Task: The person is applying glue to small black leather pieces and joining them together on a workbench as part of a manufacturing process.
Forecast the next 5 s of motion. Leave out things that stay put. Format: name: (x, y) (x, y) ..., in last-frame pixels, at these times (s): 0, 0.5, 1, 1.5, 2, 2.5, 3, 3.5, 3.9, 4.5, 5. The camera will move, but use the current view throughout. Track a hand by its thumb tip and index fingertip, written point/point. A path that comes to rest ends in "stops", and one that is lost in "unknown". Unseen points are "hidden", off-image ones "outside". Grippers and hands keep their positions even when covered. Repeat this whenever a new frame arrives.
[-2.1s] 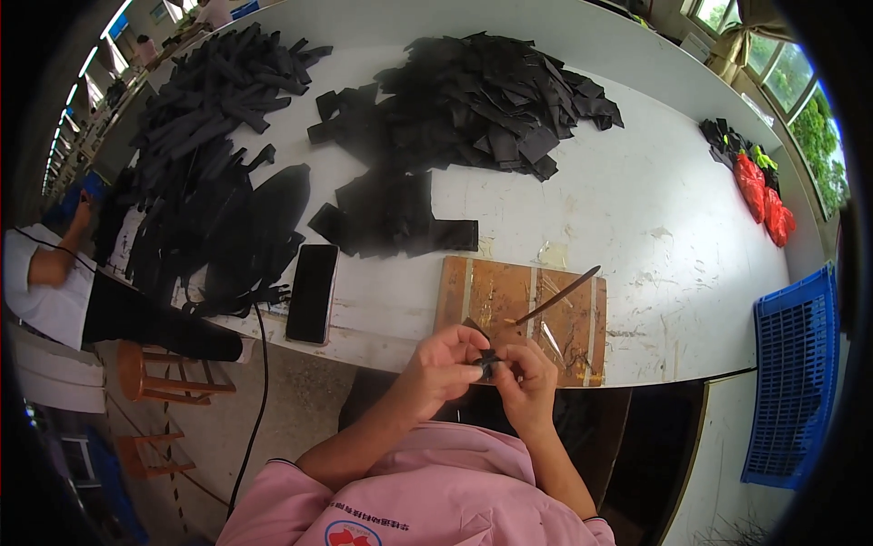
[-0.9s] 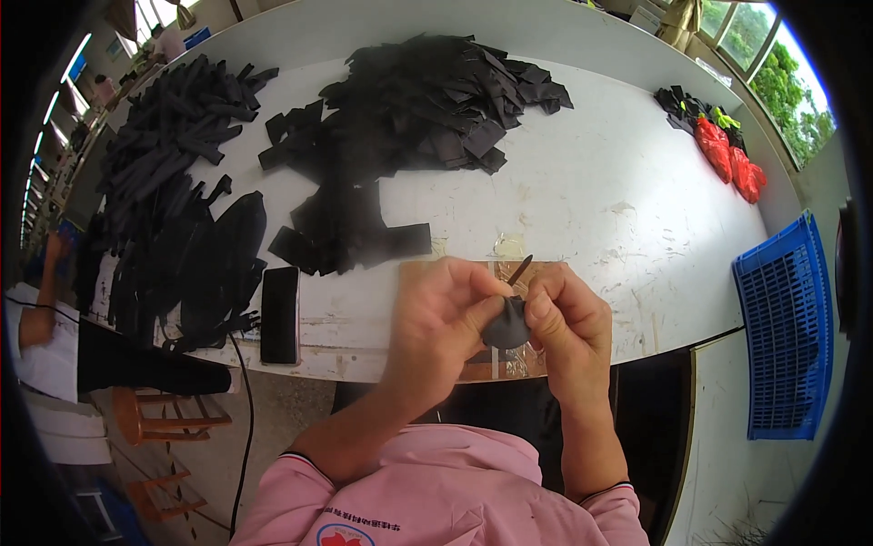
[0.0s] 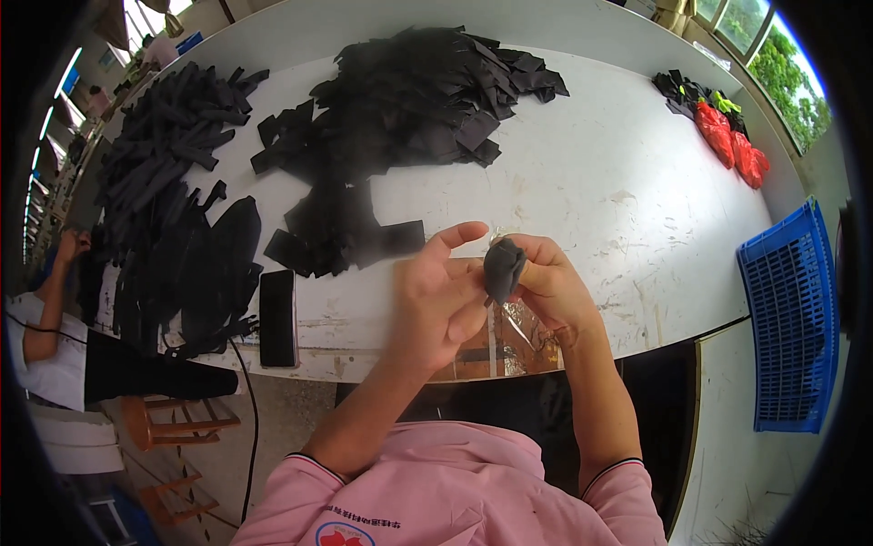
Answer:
small black fabric piece: (502, 269) (493, 254) (506, 285) (508, 268) (520, 269) (497, 273) (519, 285) (515, 284) (487, 269) (496, 286) (705, 270)
left hand: (477, 272)/(480, 231) (458, 255)/(471, 237) (492, 296)/(484, 262) (490, 277)/(495, 259) (507, 287)/(505, 264) (486, 285)/(492, 278) (532, 298)/(533, 280) (525, 289)/(531, 267) (453, 251)/(472, 237) (488, 277)/(500, 266) (424, 284)/(432, 282)
right hand: (504, 245)/(499, 270) (503, 242)/(500, 272) (501, 257)/(497, 282) (490, 305)/(510, 280) (498, 299)/(514, 292) (484, 305)/(499, 304) (498, 302)/(499, 302) (491, 305)/(489, 300) (494, 312)/(524, 308) (489, 314)/(513, 315) (711, 292)/(654, 312)

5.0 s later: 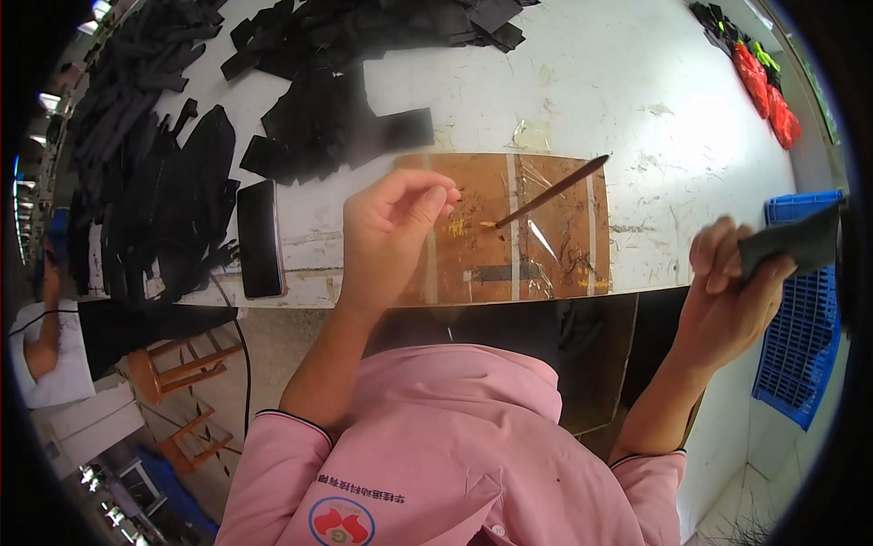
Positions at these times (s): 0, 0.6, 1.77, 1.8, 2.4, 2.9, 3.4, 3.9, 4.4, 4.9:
small black fabric piece: hidden hidden (439, 251) (439, 254) (481, 278) (484, 281) (462, 265) (462, 256) (495, 332) (536, 283)
left hand: (444, 190)/(454, 187) (326, 127)/(313, 122) (382, 232)/(400, 210) (395, 233)/(409, 213) (442, 266)/(423, 254) (466, 286)/(462, 284) (475, 297)/(470, 295) (469, 293)/(458, 271) (496, 357)/(503, 319) (514, 273)/(501, 252)
right hand: (794, 271)/(732, 272) (590, 331)/(586, 335) (451, 263)/(464, 269) (455, 263)/(467, 269) (475, 284)/(484, 272) (494, 291)/(495, 275) (470, 312)/(481, 276) (480, 279)/(481, 282) (517, 290)/(504, 291) (554, 276)/(555, 288)

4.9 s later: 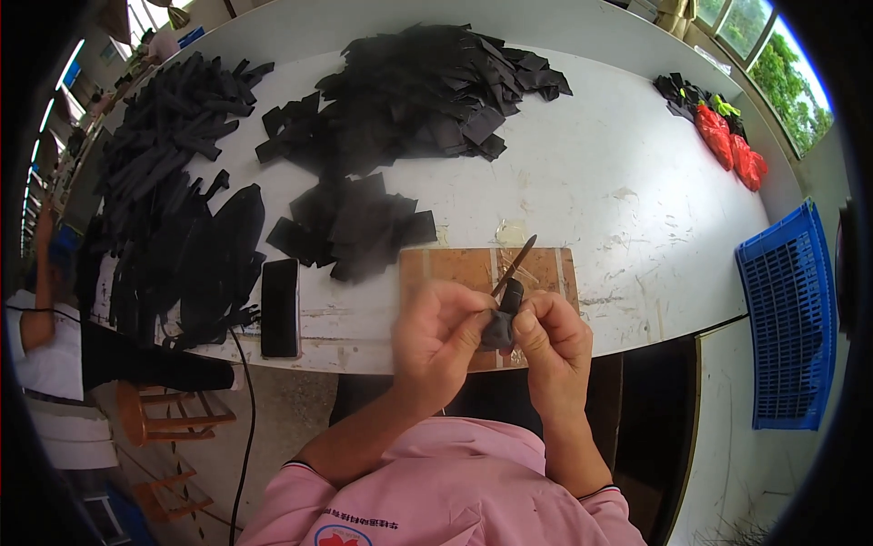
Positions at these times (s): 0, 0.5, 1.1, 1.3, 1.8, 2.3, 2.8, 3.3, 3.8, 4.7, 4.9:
small black fabric piece: (501, 325) (519, 244) (543, 254) (513, 243) (510, 237) (519, 215) (536, 251) (498, 227) (517, 247) (522, 252) (522, 261)
left hand: (483, 317)/(473, 303) (496, 225)/(505, 217) (524, 233)/(515, 200) (485, 213)/(489, 197) (482, 218)/(507, 193) (493, 202)/(502, 186) (507, 238)/(508, 212) (470, 203)/(497, 185) (509, 241)/(510, 214) (501, 262)/(502, 250) (532, 276)/(530, 252)
right hand: (514, 320)/(517, 331) (543, 224)/(533, 253) (535, 210)/(529, 240) (514, 223)/(510, 250) (539, 196)/(536, 231) (531, 199)/(525, 232) (524, 221)/(517, 250) (518, 213)/(513, 246) (517, 229)/(511, 254) (507, 276)/(510, 271) (511, 284)/(512, 275)

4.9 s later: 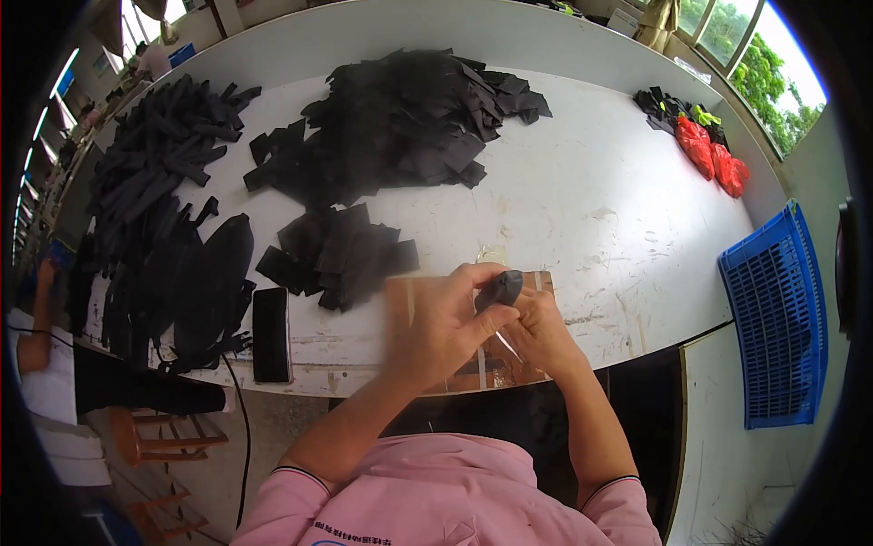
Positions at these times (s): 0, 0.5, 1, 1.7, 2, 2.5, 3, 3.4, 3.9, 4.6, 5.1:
small black fabric piece: (501, 289) (508, 290) (505, 291) (486, 298) (564, 245) (580, 420) hidden hidden hidden hidden hidden
small black fabric piece: hidden hidden hidden hidden hidden hidden (430, 365) (462, 366) (436, 364) (434, 365) (453, 405)
left hand: (509, 305)/(507, 282) (514, 305)/(503, 293) (506, 283)/(515, 278) (477, 283)/(489, 270) (438, 273)/(444, 265) (337, 268)/(329, 257) (394, 361)/(401, 365) (422, 390)/(427, 372) (427, 381)/(425, 377) (425, 372)/(421, 357) (432, 405)/(443, 369)
right hand: (491, 311)/(492, 302) (485, 311)/(492, 306) (481, 315)/(490, 306) (492, 317)/(491, 318) (540, 277)/(527, 294) (586, 417)/(567, 431) (483, 384)/(448, 388) (477, 355)/(463, 353) (445, 394)/(463, 374) (446, 372)/(442, 374) (460, 373)/(458, 381)

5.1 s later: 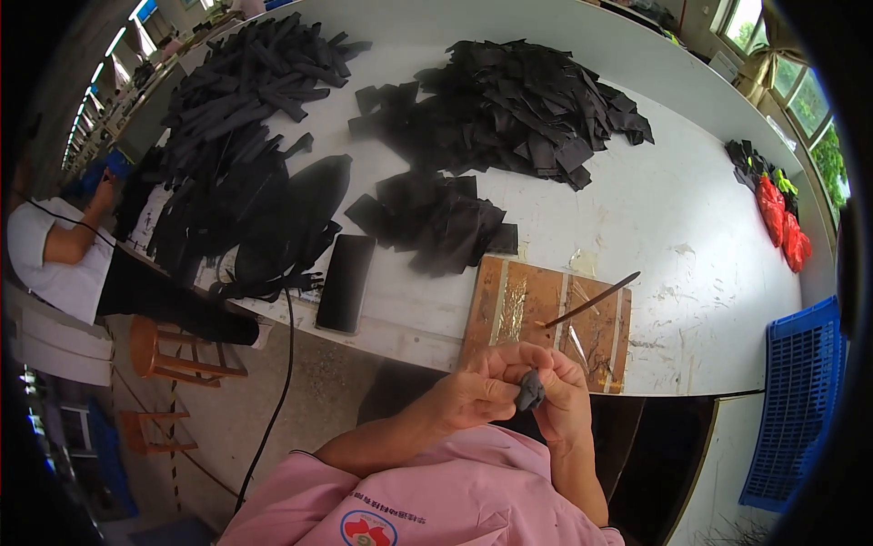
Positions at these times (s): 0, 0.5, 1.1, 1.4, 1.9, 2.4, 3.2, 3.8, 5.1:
small black fabric piece: (529, 390) (554, 330) (620, 309) (591, 275) (592, 279) (585, 281) (592, 291) (605, 295) (589, 286)
left hand: (512, 386)/(531, 352) (550, 353)/(550, 341) (605, 278)/(631, 265) (569, 263)/(575, 259) (570, 268)/(576, 255) (552, 255)/(571, 254) (583, 295)/(583, 288) (605, 307)/(604, 300) (592, 268)/(601, 262)
right hand: (544, 361)/(538, 368) (559, 351)/(566, 352) (657, 272)/(638, 298) (609, 262)/(594, 283) (607, 260)/(596, 280) (597, 259)/(586, 281) (571, 312)/(583, 308) (570, 314)/(573, 317) (571, 308)/(582, 311)

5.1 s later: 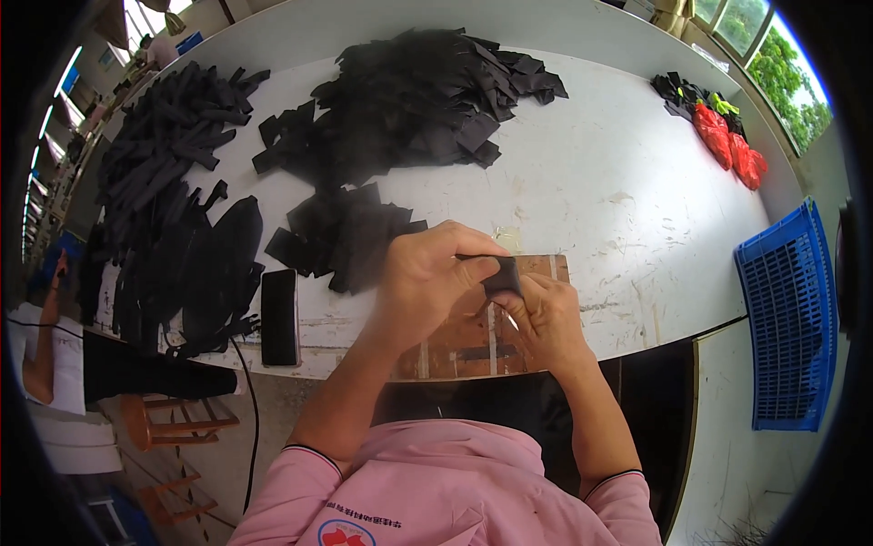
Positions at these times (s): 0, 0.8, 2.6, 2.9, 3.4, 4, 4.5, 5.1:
small black fabric piece: (501, 276) (591, 407) hidden hidden hidden hidden hidden hidden
small black fabric piece: hidden hidden (442, 335) (428, 343) (458, 390) (508, 314) (504, 271) (503, 277)
left hand: (490, 260)/(500, 251) (369, 282)/(368, 272) (426, 365)/(424, 359) (428, 375)/(427, 357) (450, 402)/(468, 364) (498, 292)/(494, 284) (476, 258)/(499, 245) (479, 273)/(472, 238)
right hand: (492, 300)/(507, 299) (583, 408)/(571, 425) (435, 384)/(442, 358) (451, 360)/(456, 358) (476, 355)/(471, 356) (519, 291)/(525, 299) (518, 252)/(512, 279) (508, 266)/(501, 287)

